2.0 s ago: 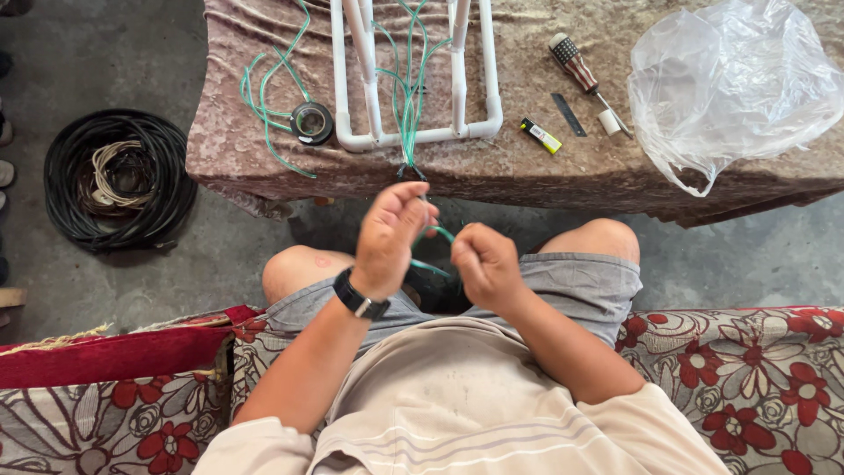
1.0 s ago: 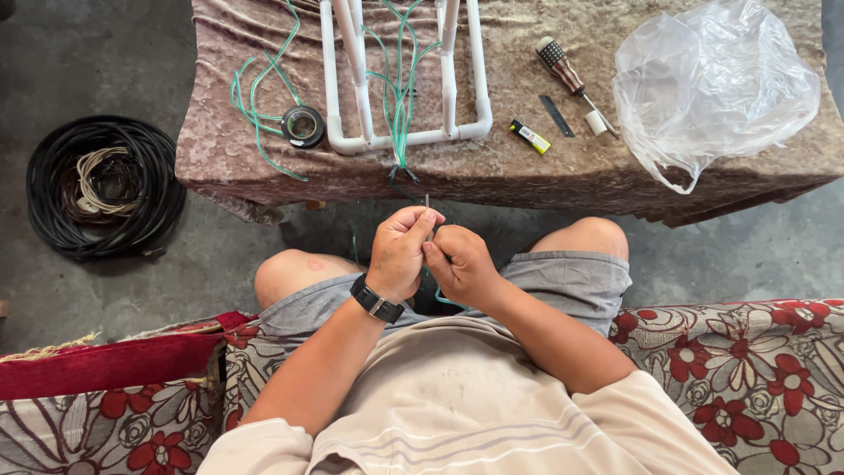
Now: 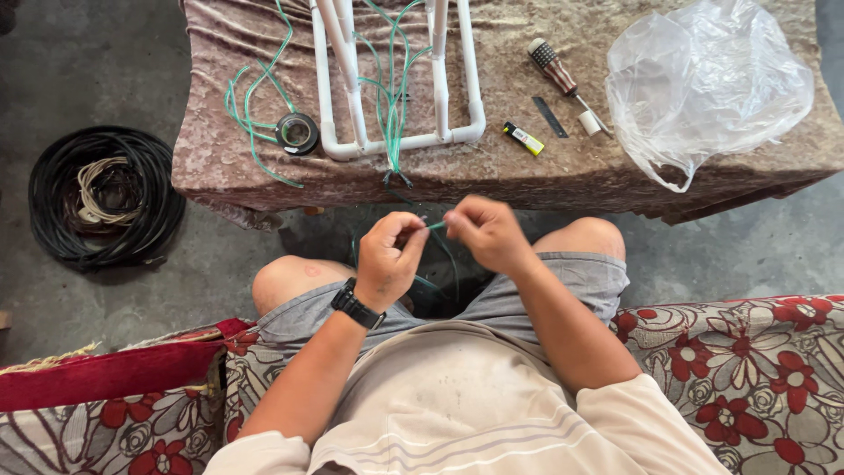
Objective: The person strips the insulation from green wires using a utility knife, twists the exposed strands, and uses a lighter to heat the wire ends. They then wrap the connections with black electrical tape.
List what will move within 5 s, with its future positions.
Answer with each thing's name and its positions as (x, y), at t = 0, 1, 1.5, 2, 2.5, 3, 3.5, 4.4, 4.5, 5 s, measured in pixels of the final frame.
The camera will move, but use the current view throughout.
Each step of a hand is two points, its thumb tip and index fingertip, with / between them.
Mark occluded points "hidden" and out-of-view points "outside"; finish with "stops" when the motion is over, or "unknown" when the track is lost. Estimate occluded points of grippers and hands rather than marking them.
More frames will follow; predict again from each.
yellow and black lighter: (524, 139) (475, 207) (448, 248) (449, 242) (447, 250) stops
right hand: (448, 217)/(453, 230) (476, 211)/(470, 191) (465, 220)/(442, 239) (456, 224)/(437, 222) (457, 227)/(441, 246) (459, 230)/(442, 246) (461, 231)/(443, 246) (463, 224)/(445, 245) (462, 226)/(446, 243) (460, 231)/(444, 245)

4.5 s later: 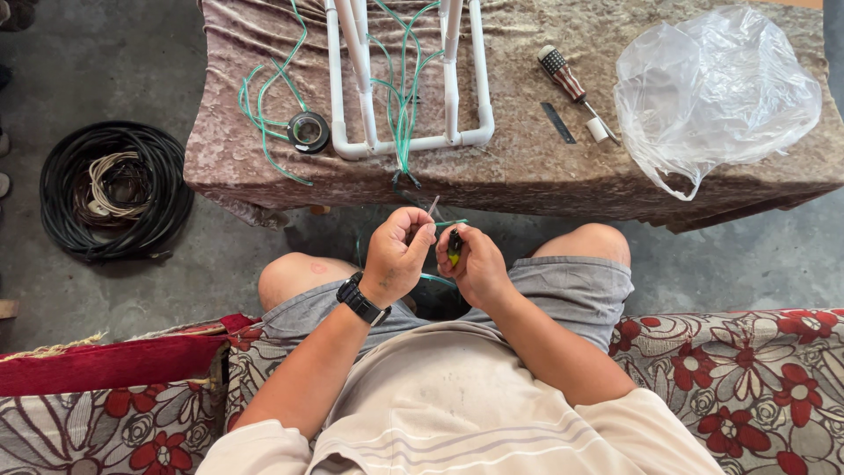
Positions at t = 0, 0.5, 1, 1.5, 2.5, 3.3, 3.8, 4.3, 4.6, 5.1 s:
yellow and black lighter: (454, 248) (451, 249) (452, 249) (453, 248) (477, 234) (459, 242) stops
right hand: (464, 226)/(448, 242) (463, 231)/(446, 245) (462, 231)/(444, 245) (464, 226)/(447, 244) (457, 235)/(459, 211) (470, 224)/(451, 238) stops

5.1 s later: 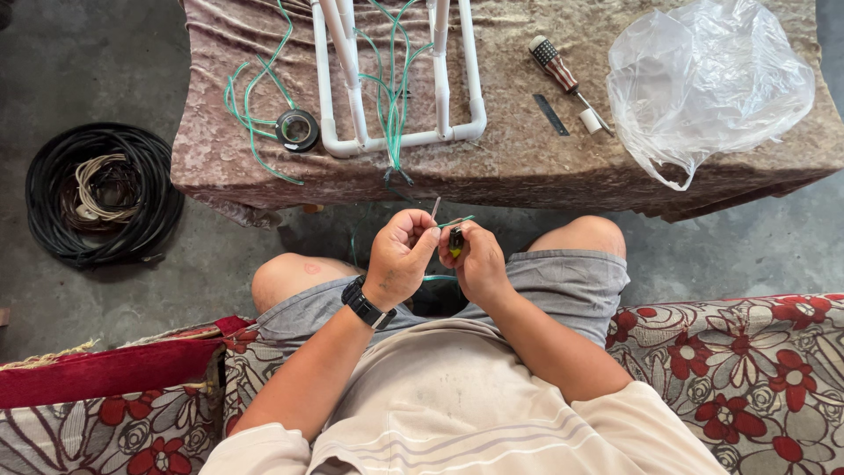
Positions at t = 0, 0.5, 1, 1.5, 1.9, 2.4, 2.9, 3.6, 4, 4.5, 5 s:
yellow and black lighter: (455, 243) (456, 244) (457, 244) (454, 242) (454, 242) (455, 243) (454, 244) (455, 244) (466, 235) (475, 223) (481, 222)
right hand: (467, 225)/(450, 239) (466, 224)/(450, 239) (470, 223)/(453, 233) (467, 227)/(451, 237) (468, 224)/(448, 240) (468, 220)/(449, 239) (466, 224)/(447, 239) (466, 227)/(449, 239) (481, 213)/(456, 223) (452, 224)/(448, 218) (456, 223)/(454, 223)

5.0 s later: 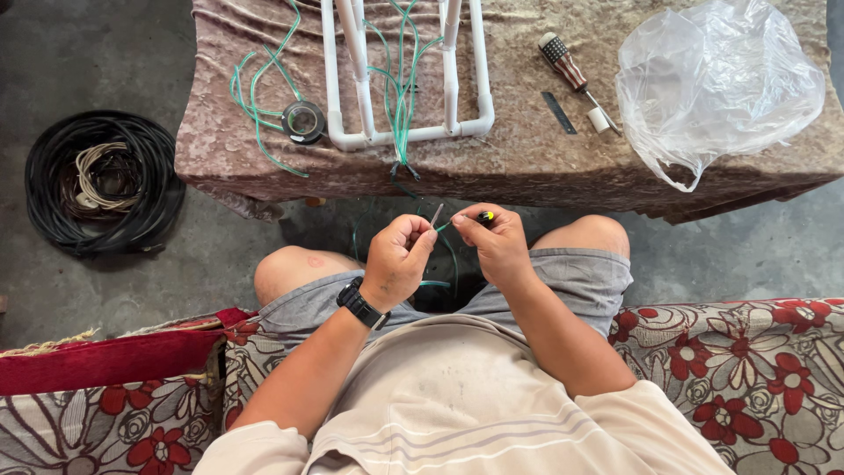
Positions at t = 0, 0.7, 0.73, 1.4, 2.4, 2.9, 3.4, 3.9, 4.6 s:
green two-strand wire: (440, 228) (407, 231) (410, 231) (438, 236) (396, 226) (429, 237) (442, 236) (441, 239) (446, 249)
yellow and black lighter: (484, 219) (518, 214) (517, 216) (478, 225) (537, 198) (496, 217) (477, 230) (475, 249) (466, 240)
left hand: (433, 233)/(431, 236) (399, 234)/(399, 233) (403, 234)/(403, 233) (428, 240)/(429, 240) (387, 229)/(387, 227) (420, 236)/(420, 240) (432, 239)/(435, 239) (432, 232)/(435, 233) (437, 244)/(437, 250)
right hand: (459, 219)/(457, 220) (500, 216)/(505, 204) (494, 217)/(499, 206) (452, 235)/(451, 228) (509, 195)/(511, 188) (471, 218)/(468, 216) (454, 240)/(454, 235) (447, 242)/(455, 239) (478, 218)/(456, 235)

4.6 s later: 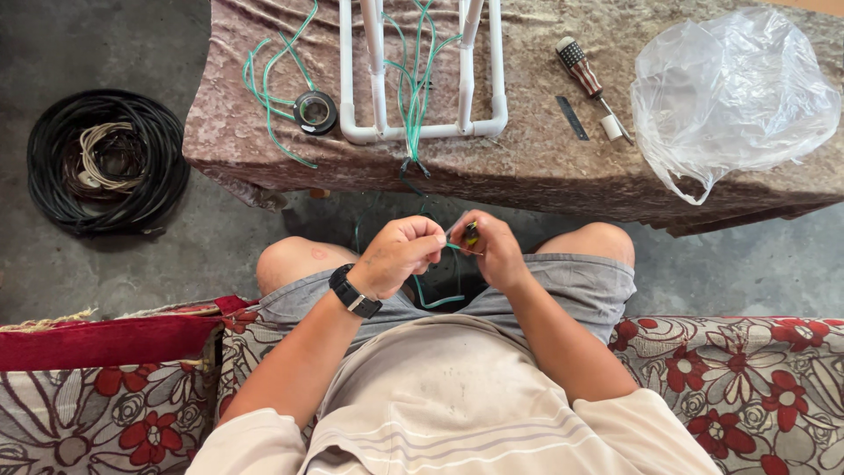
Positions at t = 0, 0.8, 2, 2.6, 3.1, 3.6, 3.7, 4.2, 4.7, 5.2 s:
green two-strand wire: (450, 245) (452, 251) (452, 252) (452, 252) (451, 246) (430, 222) (432, 220) (435, 222) stops
yellow and black lighter: (470, 237) (463, 248) (465, 248) (464, 247) (463, 242) (486, 231) (463, 244) (452, 252) stops
left hand: (442, 240)/(441, 246) (445, 245)/(450, 250) (447, 246)/(446, 251) (447, 247)/(444, 249) (444, 242)/(442, 245) (426, 226)/(421, 228) (426, 227)/(424, 228) (432, 229)/(428, 235) (435, 229)/(426, 239) (438, 231)/(432, 238)
right hand: (484, 216)/(460, 232) (472, 230)/(452, 246) (472, 231)/(452, 247) (471, 232)/(453, 247) (472, 225)/(453, 242) (493, 228)/(474, 229) (474, 228)/(453, 239) (459, 231)/(444, 249) (462, 230)/(447, 244) (461, 232)/(446, 242)

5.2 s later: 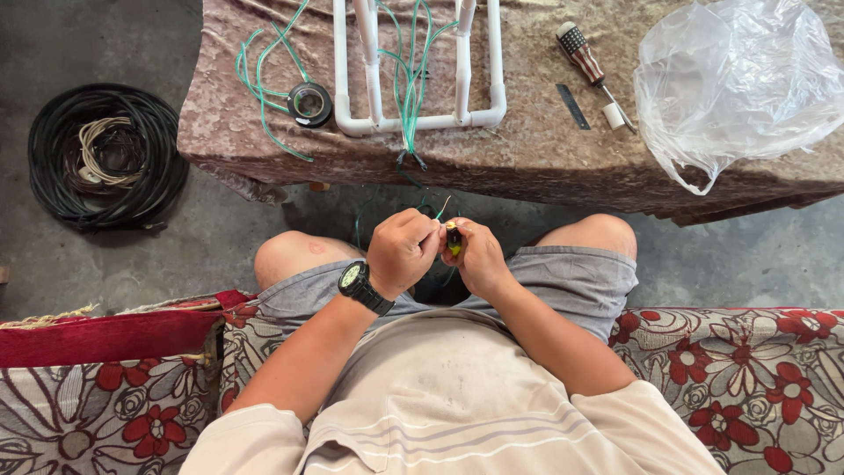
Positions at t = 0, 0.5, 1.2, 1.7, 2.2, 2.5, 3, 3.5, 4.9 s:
green two-strand wire: (438, 218) (438, 218) (440, 219) (446, 230) (456, 238) (457, 239) (457, 239) (457, 239) (445, 224)
yellow and black lighter: (454, 240) (455, 242) (455, 243) (491, 217) (465, 234) (462, 234) (462, 236) stops
left hand: (438, 225)/(431, 232) (437, 226)/(431, 235) (439, 228)/(435, 230) (439, 230)/(438, 227) (447, 233)/(452, 236) (448, 235)/(452, 239) (448, 236)/(451, 240) (449, 237)/(451, 240) (443, 232)/(436, 235)
right hand: (462, 225)/(446, 235) (462, 224)/(445, 236) (464, 223)/(447, 236) (504, 201)/(482, 213) (474, 217)/(456, 231) (468, 219)/(453, 233) (472, 221)/(454, 233) (472, 220)/(453, 230) (462, 226)/(449, 242)

